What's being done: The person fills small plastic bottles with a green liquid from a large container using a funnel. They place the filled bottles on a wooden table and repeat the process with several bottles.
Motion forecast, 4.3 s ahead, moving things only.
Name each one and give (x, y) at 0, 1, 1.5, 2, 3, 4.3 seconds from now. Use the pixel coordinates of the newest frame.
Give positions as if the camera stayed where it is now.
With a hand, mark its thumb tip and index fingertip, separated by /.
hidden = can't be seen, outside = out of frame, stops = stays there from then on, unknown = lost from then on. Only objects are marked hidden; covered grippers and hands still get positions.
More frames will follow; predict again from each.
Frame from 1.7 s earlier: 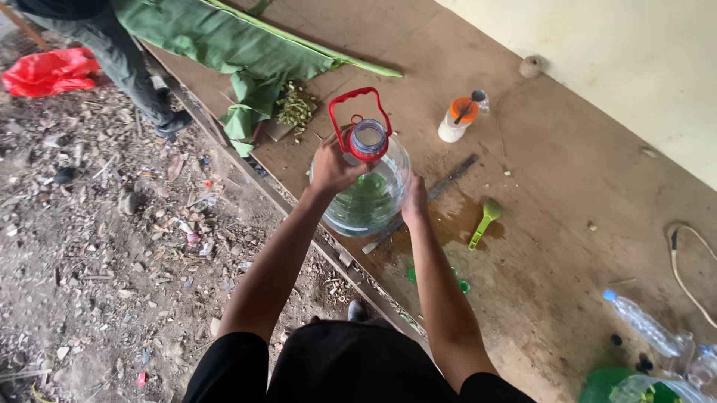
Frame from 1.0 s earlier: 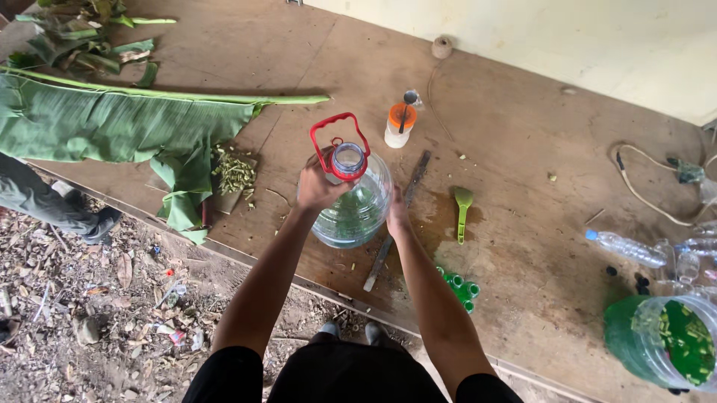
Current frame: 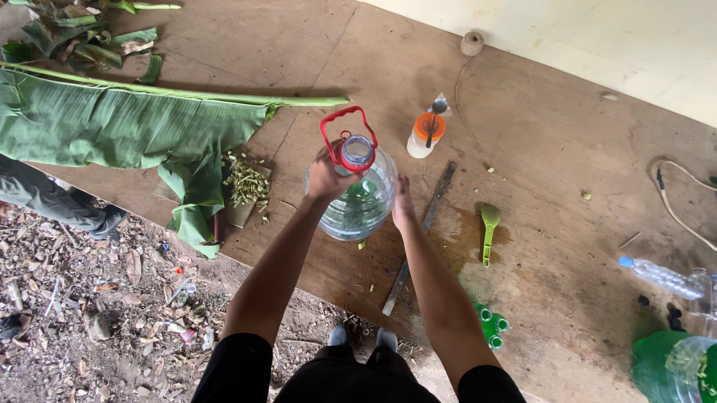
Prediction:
large clear plastic jug with red handle: (354, 193) (333, 169) stops
left hand: (362, 172)/(349, 144) (401, 223)/(404, 194) (529, 294)/(546, 271) outside outside outside
right hand: (401, 173)/(396, 171) (430, 198)/(426, 194) (557, 294)/(552, 280) outside outside outside

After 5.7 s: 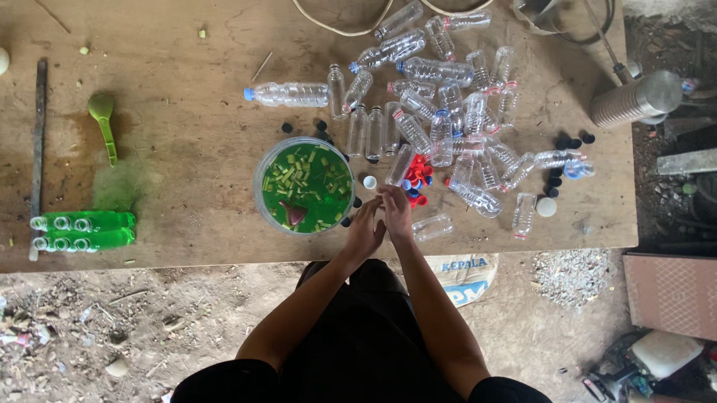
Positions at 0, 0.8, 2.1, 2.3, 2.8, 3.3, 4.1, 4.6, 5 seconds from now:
small clear plastic bottle: (399, 166) (406, 160) (269, 188) (229, 202) (240, 204) (263, 188) (295, 181) (300, 186) (300, 187)
small maroon funnel: (294, 213) (294, 213) (294, 213) (294, 213) (280, 198) (312, 193) (301, 172) (299, 181) (292, 181)
left hand: (381, 222)/(380, 200) (412, 182)/(398, 160) (265, 197)/(238, 183) (217, 216)/(191, 202) (219, 221)/(195, 205) (245, 202)/(218, 186) (281, 199)/(265, 179) (293, 201)/(275, 183) (289, 200)/(274, 184)
right hand: (387, 194)/(382, 189) (405, 163)/(414, 152) (305, 211)/(292, 186) (274, 217)/(267, 201) (274, 209)/(276, 185) (308, 175)/(308, 173) (298, 174)/(286, 174) (287, 190)/(282, 187) (282, 187)/(290, 177)

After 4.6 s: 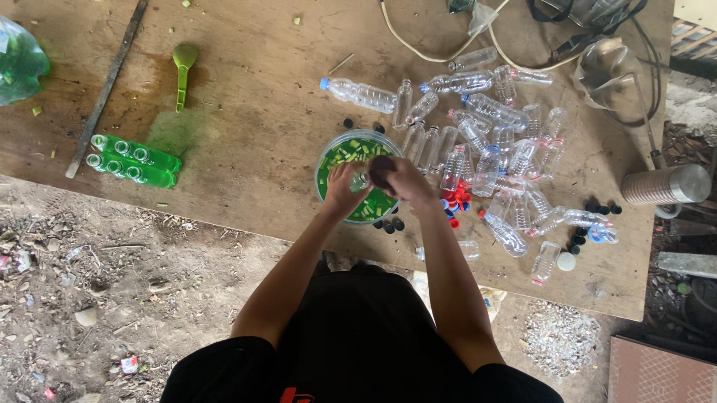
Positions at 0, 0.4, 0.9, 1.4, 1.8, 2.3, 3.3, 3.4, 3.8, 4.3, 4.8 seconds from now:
small maroon funnel: (381, 171) (368, 170) (340, 163) (339, 174) (340, 174) (341, 172) (334, 168) (333, 168) (337, 168) (347, 171) (348, 175)
small clear plastic bottle: hidden hidden hidden hidden hidden hidden (360, 183) (363, 180) (375, 175) (383, 172) (375, 176)
left hand: (371, 187)/(363, 166) (366, 185)/(360, 166) (344, 174)/(338, 157) (339, 180)/(331, 163) (338, 179)/(331, 162) (341, 179)/(332, 162) (333, 173)/(324, 160) (333, 174)/(326, 160) (339, 176)/(331, 160) (347, 184)/(339, 165) (348, 186)/(342, 164)
right hand: (378, 174)/(372, 170) (368, 171)/(374, 165) (380, 181)/(371, 170) (343, 197)/(353, 181) (346, 204)/(357, 191) (353, 206)/(351, 190) (352, 194)/(362, 176) (353, 190)/(359, 169) (368, 177)/(373, 166) stops

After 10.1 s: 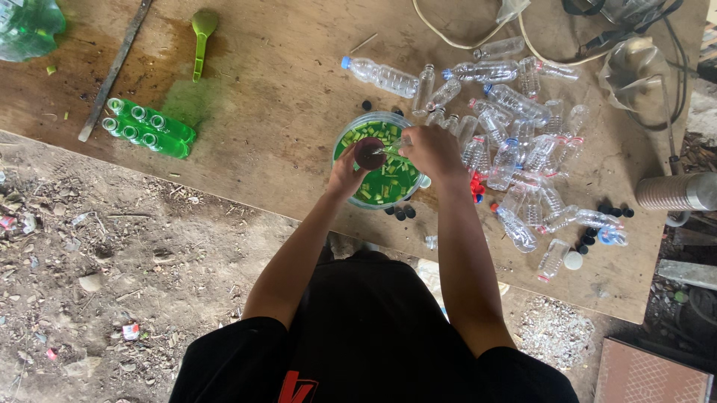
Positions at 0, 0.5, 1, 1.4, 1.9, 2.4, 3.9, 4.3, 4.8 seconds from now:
small clear plastic bottle: (399, 147) (399, 147) (400, 149) (399, 146) (399, 147) (399, 148) (405, 152) (380, 164) (378, 165)
right hand: (399, 153)/(403, 135) (400, 154)/(404, 137) (399, 153)/(402, 138) (400, 154)/(402, 138) (400, 153)/(403, 138) (401, 156)/(405, 141) (394, 152)/(408, 143) (379, 172)/(386, 154) (377, 175)/(384, 159)

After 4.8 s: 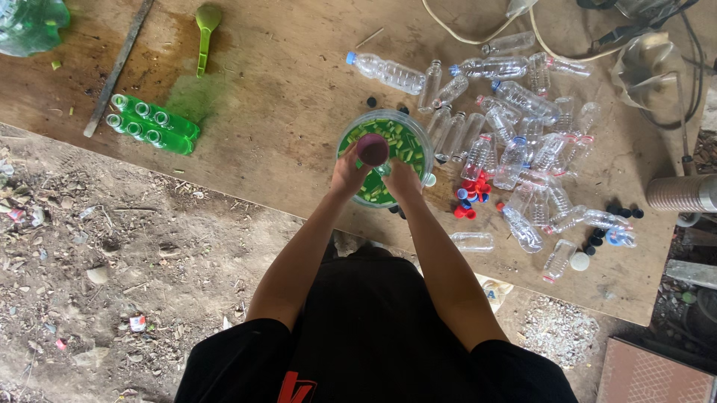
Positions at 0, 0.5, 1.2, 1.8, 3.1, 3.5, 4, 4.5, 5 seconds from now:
small clear plastic bottle: (385, 169) (399, 159) (411, 139) (408, 145) (405, 145) (404, 143) (404, 148) (412, 146) hidden
right hand: (384, 179)/(391, 163) (391, 162)/(404, 147) (414, 145)/(413, 131) (417, 149)/(416, 139) (417, 148)/(414, 142) (420, 148)/(417, 146) (413, 150)/(411, 146) (406, 154)/(418, 140) (367, 174)/(394, 130)

